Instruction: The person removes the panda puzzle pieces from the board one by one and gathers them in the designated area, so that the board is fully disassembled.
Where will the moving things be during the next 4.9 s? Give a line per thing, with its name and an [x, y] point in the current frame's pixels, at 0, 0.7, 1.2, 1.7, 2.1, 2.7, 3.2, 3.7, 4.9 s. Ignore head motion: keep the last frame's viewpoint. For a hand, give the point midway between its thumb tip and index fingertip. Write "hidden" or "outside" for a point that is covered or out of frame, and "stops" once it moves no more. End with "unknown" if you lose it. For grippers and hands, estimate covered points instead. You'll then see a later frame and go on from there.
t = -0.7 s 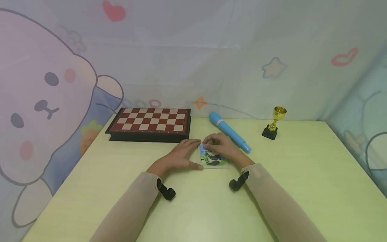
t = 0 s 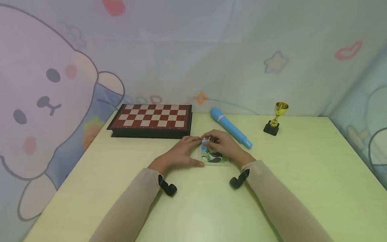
blue sky corner puzzle piece: [205, 143] [214, 145] [231, 153] [231, 154] hidden hidden hidden hidden hidden
right hand: [202, 140] [212, 141] [226, 147] [225, 149] [218, 145] [201, 146] [203, 147] stops

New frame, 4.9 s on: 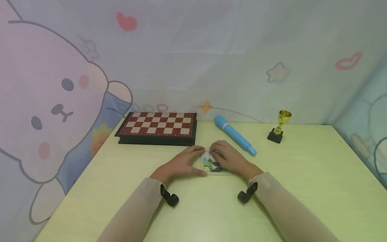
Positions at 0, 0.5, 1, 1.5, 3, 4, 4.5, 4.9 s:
panda face puzzle piece: [213, 154] [214, 153] [213, 154] [212, 154] [216, 153] [250, 162] [248, 161] [246, 160]
right hand: [209, 151] [208, 153] [208, 152] [210, 150] [210, 152] [247, 158] stops

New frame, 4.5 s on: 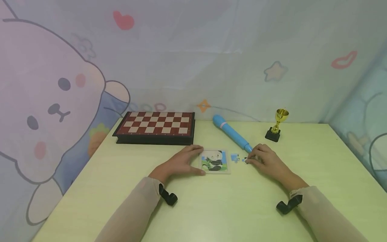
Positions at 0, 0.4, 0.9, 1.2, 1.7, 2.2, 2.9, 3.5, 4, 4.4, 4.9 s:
right hand: [244, 158] [243, 158] [243, 158] [242, 155] [220, 148] [212, 149] [214, 149] [213, 150] stops

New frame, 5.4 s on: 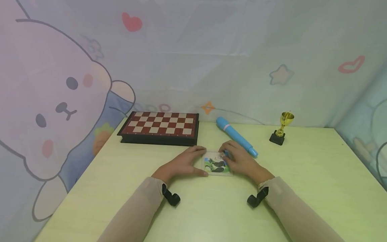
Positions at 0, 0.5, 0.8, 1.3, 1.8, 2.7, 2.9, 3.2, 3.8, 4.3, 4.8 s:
panda ear corner puzzle piece: [226, 154] [226, 154] [226, 154] [227, 155] [228, 156] [229, 155] [228, 154] [228, 154] [237, 154] [272, 156] [268, 160]
right hand: [218, 153] [217, 152] [218, 154] [219, 155] [220, 156] [220, 154] [220, 154] [220, 155] [229, 154] [262, 153] [259, 156]

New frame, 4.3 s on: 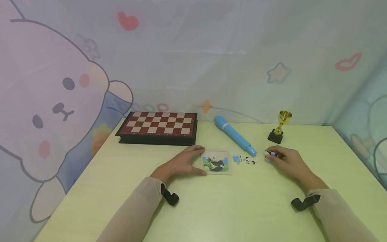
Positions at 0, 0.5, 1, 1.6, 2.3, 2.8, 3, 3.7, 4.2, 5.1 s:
panda ear corner puzzle piece: [271, 154] [267, 159] [265, 160] stops
right hand: [260, 152] [258, 155] [257, 157] [256, 157] [259, 153] [258, 150] [244, 153] [205, 156] stops

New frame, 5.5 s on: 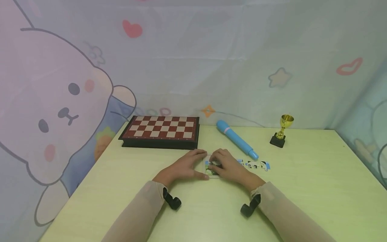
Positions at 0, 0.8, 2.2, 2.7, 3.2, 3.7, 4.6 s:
blue and green puzzle piece: [208, 163] [209, 163] [208, 162] [209, 163] [209, 165] [209, 165] [217, 164]

